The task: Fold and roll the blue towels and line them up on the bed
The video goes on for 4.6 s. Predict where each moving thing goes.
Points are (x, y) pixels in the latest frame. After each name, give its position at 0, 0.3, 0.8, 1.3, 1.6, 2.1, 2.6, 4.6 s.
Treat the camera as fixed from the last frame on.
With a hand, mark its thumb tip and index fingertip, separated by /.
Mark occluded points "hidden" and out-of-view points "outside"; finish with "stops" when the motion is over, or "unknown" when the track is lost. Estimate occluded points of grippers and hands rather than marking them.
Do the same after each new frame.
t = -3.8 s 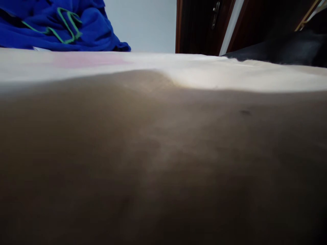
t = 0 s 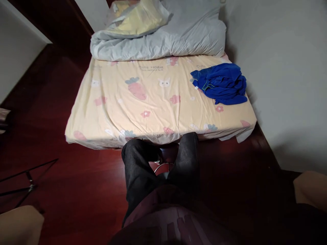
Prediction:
blue towel: hidden hidden hidden (229, 63) (185, 106) (160, 134) (154, 138) (76, 120)

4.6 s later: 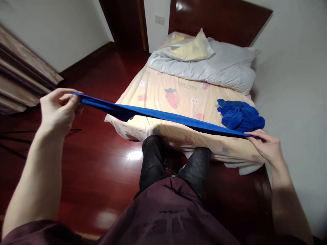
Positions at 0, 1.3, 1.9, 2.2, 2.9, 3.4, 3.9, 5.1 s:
blue towel: (161, 116) (174, 107) (172, 113) (172, 115) (172, 116) (176, 118) (170, 116) (174, 117)
right hand: (247, 136)/(244, 135) (210, 121)/(210, 121) (207, 133)/(206, 134) (203, 137)/(201, 133) (182, 121)/(185, 118) (199, 125)/(203, 122) (174, 110)/(175, 106) (205, 111)/(207, 111)

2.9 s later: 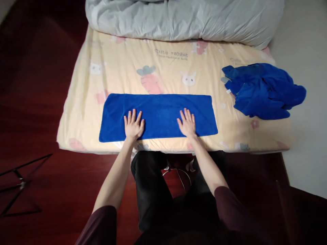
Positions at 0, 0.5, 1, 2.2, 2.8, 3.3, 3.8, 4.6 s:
blue towel: (159, 117) (167, 118) (158, 115) (163, 115) (161, 114) (162, 117) stops
left hand: (143, 120)/(141, 111) (119, 121)/(112, 114) (156, 102)/(155, 95) (112, 95)/(106, 91) (116, 104)/(110, 95) (113, 136)/(103, 126) (139, 160)/(132, 148) (169, 149)/(168, 142)
right hand: (178, 119)/(181, 111) (203, 118)/(208, 111) (162, 104)/(161, 95) (209, 93)/(210, 91) (201, 99)/(203, 94) (213, 135)/(217, 124) (218, 155)/(218, 145) (204, 147)/(200, 147)

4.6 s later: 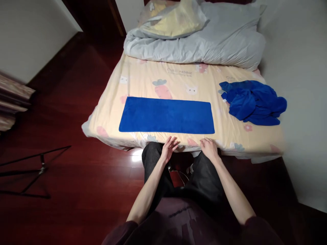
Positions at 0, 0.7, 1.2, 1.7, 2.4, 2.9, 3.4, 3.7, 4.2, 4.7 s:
blue towel: (168, 116) (169, 115) (167, 115) (168, 112) (171, 79) (190, 105) (189, 139) (184, 98) (181, 101) (179, 114)
left hand: (173, 140)/(172, 137) (172, 132)/(173, 133) (169, 133)/(171, 132) (165, 127)/(167, 132) (103, 39)/(110, 49) (97, 41)/(110, 55) (140, 99)/(133, 99) (154, 68)/(150, 70) (158, 117)/(155, 119) (163, 129)/(161, 132)
right hand: (202, 142)/(199, 142) (172, 100)/(170, 99) (170, 97)/(170, 97) (169, 90)/(171, 89) (219, 41)/(230, 44) (272, 66)/(289, 69) (240, 105)/(251, 100) (220, 67)/(230, 69) (204, 112)/(209, 115) (198, 130)/(203, 132)

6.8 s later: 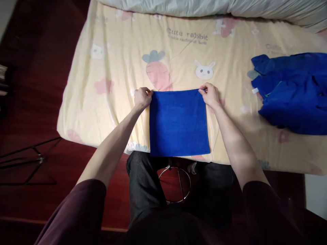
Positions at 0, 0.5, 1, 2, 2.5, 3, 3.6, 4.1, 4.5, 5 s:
blue towel: (179, 123) (179, 122) (181, 118) (182, 117) (182, 121) (182, 124) (181, 126) (181, 123) (181, 128) (181, 128)
left hand: (152, 92)/(151, 94) (156, 94)/(156, 93) (177, 92)/(177, 84) (176, 136)/(178, 123) (151, 146)/(151, 137) (151, 142)/(152, 135) (150, 149)/(156, 143) (153, 146)/(158, 140) (154, 142)/(156, 139) (153, 140)/(150, 147)
right hand: (197, 91)/(198, 90) (196, 92)/(200, 91) (196, 92)/(198, 84) (180, 134)/(182, 121) (211, 150)/(211, 146) (204, 147)/(209, 149) (207, 155)/(204, 150) (206, 150)/(201, 144) (206, 147)/(204, 143) (206, 142)/(209, 151)

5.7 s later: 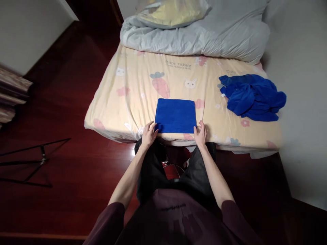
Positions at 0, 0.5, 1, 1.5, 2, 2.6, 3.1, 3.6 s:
left hand: (157, 129)/(157, 123) (157, 132)/(163, 125) (154, 135)/(163, 129) (154, 129)/(158, 127) (155, 127)/(155, 130) (155, 129)/(153, 133) (156, 129)/(154, 126) (158, 133)/(162, 123)
right hand: (195, 126)/(198, 121) (195, 133)/(189, 126) (197, 135)/(189, 131) (197, 133)/(192, 129) (196, 128)/(196, 131) (196, 128)/(196, 130) (196, 129)/(198, 127) (193, 132)/(190, 125)

